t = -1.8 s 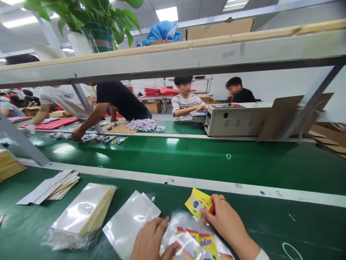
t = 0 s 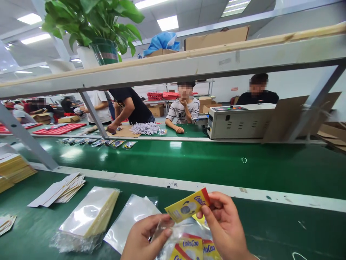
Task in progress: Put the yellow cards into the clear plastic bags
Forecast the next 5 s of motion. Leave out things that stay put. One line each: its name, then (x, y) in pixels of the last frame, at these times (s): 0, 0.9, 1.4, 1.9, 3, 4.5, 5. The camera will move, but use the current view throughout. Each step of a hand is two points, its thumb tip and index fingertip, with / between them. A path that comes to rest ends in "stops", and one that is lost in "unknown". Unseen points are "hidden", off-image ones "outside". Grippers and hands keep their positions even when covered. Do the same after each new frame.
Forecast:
yellow ColaCao card: (188, 206) (191, 225) (177, 228) (173, 233) (191, 251) hidden hidden
clear plastic bag: (168, 231) (172, 231) (169, 236) (170, 229) (188, 243) hidden hidden
yellow ColaCao card: hidden (198, 204) (198, 204) (198, 204) (210, 210) (185, 214) (178, 238)
clear plastic bag: (131, 222) (131, 222) (131, 222) (131, 222) (138, 224) (172, 230) (170, 235)
left hand: (169, 228)/(171, 219) (165, 229)/(165, 217) (165, 234)/(165, 219) (155, 221)/(159, 207) (129, 203)/(130, 205) (167, 228)/(168, 219) (159, 230)/(164, 216)
right hand: (206, 208)/(207, 198) (213, 224)/(207, 218) (197, 225)/(188, 224) (183, 233)/(182, 239) (217, 211)/(221, 211) (204, 214)/(197, 210) (182, 228)/(180, 228)

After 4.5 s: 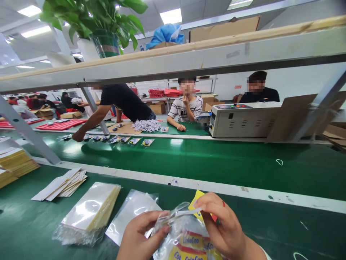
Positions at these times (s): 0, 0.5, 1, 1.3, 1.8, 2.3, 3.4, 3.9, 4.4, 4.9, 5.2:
yellow ColaCao card: (187, 212) (179, 236) (190, 247) (190, 247) (190, 247) (190, 247) hidden hidden hidden hidden hidden
clear plastic bag: (173, 227) (171, 233) (187, 240) (187, 240) (187, 240) (187, 240) hidden hidden hidden hidden hidden
yellow ColaCao card: (198, 202) (198, 202) (203, 207) (205, 207) (220, 207) (215, 201) (177, 213) (171, 224) (176, 239) stops
clear plastic bag: (132, 215) (132, 215) (139, 223) (139, 221) (137, 222) (136, 222) (167, 229) (169, 227) (175, 234) stops
yellow ColaCao card: hidden hidden hidden hidden (200, 206) (200, 206) (200, 206) (200, 206) (203, 206) (214, 201) (215, 193)
clear plastic bag: hidden hidden hidden hidden hidden hidden (130, 215) (130, 215) (137, 224) (137, 221) (137, 215)
left hand: (168, 225)/(169, 217) (160, 227)/(165, 214) (129, 202)/(126, 206) (126, 200)/(129, 199) (122, 201)/(126, 197) (125, 203)/(123, 206) (163, 228)/(160, 205) (151, 222)/(155, 204) (127, 205)/(124, 203) (124, 203)/(123, 202) (131, 202)/(137, 199)
right hand: (206, 213)/(199, 209) (183, 226)/(181, 225) (210, 216)/(214, 208) (215, 211)/(220, 211) (223, 195)/(225, 199) (217, 198)/(222, 192) (199, 210)/(196, 207) (180, 229)/(178, 229) (207, 212)/(211, 204) (215, 197)/(221, 202) (218, 198)/(217, 196)

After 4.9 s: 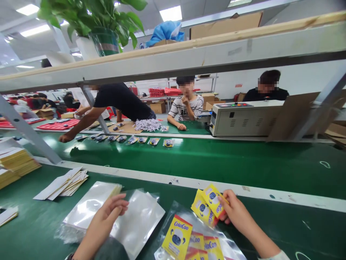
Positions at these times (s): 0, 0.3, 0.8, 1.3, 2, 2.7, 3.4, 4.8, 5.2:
yellow ColaCao card: (215, 201) (216, 193) (194, 203) (172, 214) (168, 239) hidden hidden hidden hidden
clear plastic bag: (138, 220) (138, 214) (160, 221) (164, 217) (165, 235) hidden hidden hidden hidden
yellow ColaCao card: (203, 209) (203, 209) (203, 209) (203, 209) (203, 209) (206, 206) (211, 193) hidden hidden
clear plastic bag: hidden hidden (133, 215) (133, 215) (133, 215) (138, 220) (152, 226) hidden hidden
yellow ColaCao card: hidden hidden hidden hidden hidden hidden (208, 210) (202, 203) (218, 210)
clear plastic bag: hidden hidden hidden hidden hidden hidden (130, 212) (141, 222) (137, 212)
left hand: (125, 202)/(124, 201) (132, 202)/(138, 199) (162, 222)/(164, 214) (162, 226)/(166, 216) (155, 229)/(165, 215) (131, 198)/(125, 204) (154, 209)/(158, 208) (135, 202)/(130, 197) (132, 198)/(131, 197)
right hand: (216, 197)/(222, 201) (219, 198)/(218, 195) (208, 201)/(210, 194) (180, 234)/(173, 222) (181, 231)/(179, 234) (211, 214)/(216, 211) (215, 197)/(216, 199) (201, 213)/(203, 198) (218, 214)/(221, 208)

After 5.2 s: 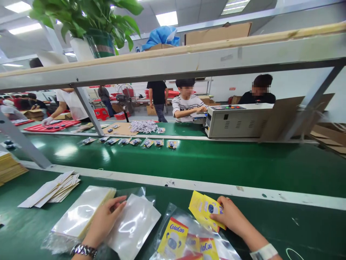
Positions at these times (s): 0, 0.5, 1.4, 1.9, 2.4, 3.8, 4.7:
yellow ColaCao card: (214, 211) (208, 190) (175, 217) (175, 231) (173, 236) stops
clear plastic bag: (132, 217) (150, 225) (167, 222) (175, 224) (172, 232) stops
yellow ColaCao card: hidden (202, 210) (202, 210) (202, 210) (204, 210) (180, 212) (186, 250)
clear plastic bag: hidden (127, 219) (127, 219) (127, 219) (134, 225) (161, 230) (185, 242)
clear plastic bag: hidden hidden hidden hidden hidden (131, 216) (138, 226)
left hand: (126, 202)/(126, 201) (150, 209)/(154, 207) (165, 223)/(166, 215) (150, 215)/(152, 204) (130, 207)/(126, 208) (160, 224)/(165, 221) (136, 209)/(130, 203)
right hand: (213, 215)/(217, 209) (214, 196)/(213, 191) (187, 217)/(179, 216) (187, 220)/(187, 216) (213, 219)/(218, 212) (206, 204)/(202, 205) (195, 220)/(195, 212)

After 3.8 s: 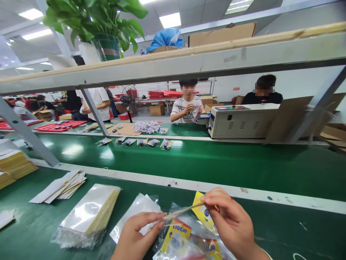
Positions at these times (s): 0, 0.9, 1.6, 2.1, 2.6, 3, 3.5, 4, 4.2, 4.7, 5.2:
yellow ColaCao card: (184, 210) (189, 249) (190, 253) (190, 253) (190, 253) (190, 253) (190, 253) hidden hidden hidden hidden
clear plastic bag: (165, 227) (188, 242) (190, 248) (190, 248) (190, 248) (190, 248) (190, 248) hidden hidden hidden hidden
yellow ColaCao card: (203, 211) (203, 211) (220, 202) (219, 206) (198, 201) (190, 217) (184, 215) (178, 235) (183, 233) (186, 247) (186, 247)
clear plastic bag: (135, 214) (142, 225) (137, 223) (154, 216) (166, 225) (173, 224) (170, 228) (174, 233) (181, 227) (185, 242) (185, 242)
yellow ColaCao card: hidden hidden (206, 212) (206, 212) (206, 212) (206, 212) (206, 212) (206, 212) (206, 212) (206, 209) (214, 207)
left hand: (164, 222)/(168, 220) (140, 207)/(134, 201) (131, 203)/(126, 211) (150, 211)/(156, 208) (166, 224)/(167, 217) (164, 230)/(166, 221) (164, 231)/(167, 223) (167, 233)/(170, 225) (150, 219)/(153, 208) (133, 206)/(129, 212) (131, 204)/(133, 202)
right hand: (210, 204)/(205, 205) (198, 220)/(198, 213) (220, 199)/(222, 203) (214, 209)/(212, 208) (212, 202)/(212, 193) (208, 210)/(196, 215) (205, 208)/(193, 213) (179, 251)/(171, 235) (189, 217)/(193, 219) (214, 220)/(217, 213) (220, 205)/(219, 207)

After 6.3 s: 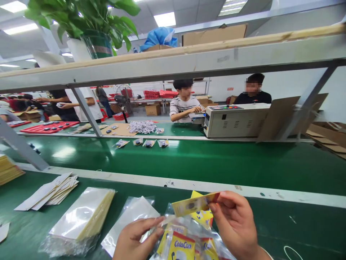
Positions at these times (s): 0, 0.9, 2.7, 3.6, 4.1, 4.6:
yellow ColaCao card: (196, 204) (195, 201) (186, 212) (172, 220) (161, 238) (185, 247)
clear plastic bag: (165, 230) (167, 227) hidden (166, 221) (159, 235) (183, 241)
clear plastic bag: (129, 222) (129, 222) (129, 222) (129, 222) (129, 222) (135, 229)
right hand: (212, 205)/(215, 197) (212, 202)/(214, 196) (211, 208)/(210, 204) (190, 217)/(179, 219) (175, 233)/(165, 233) (199, 214)/(197, 202)

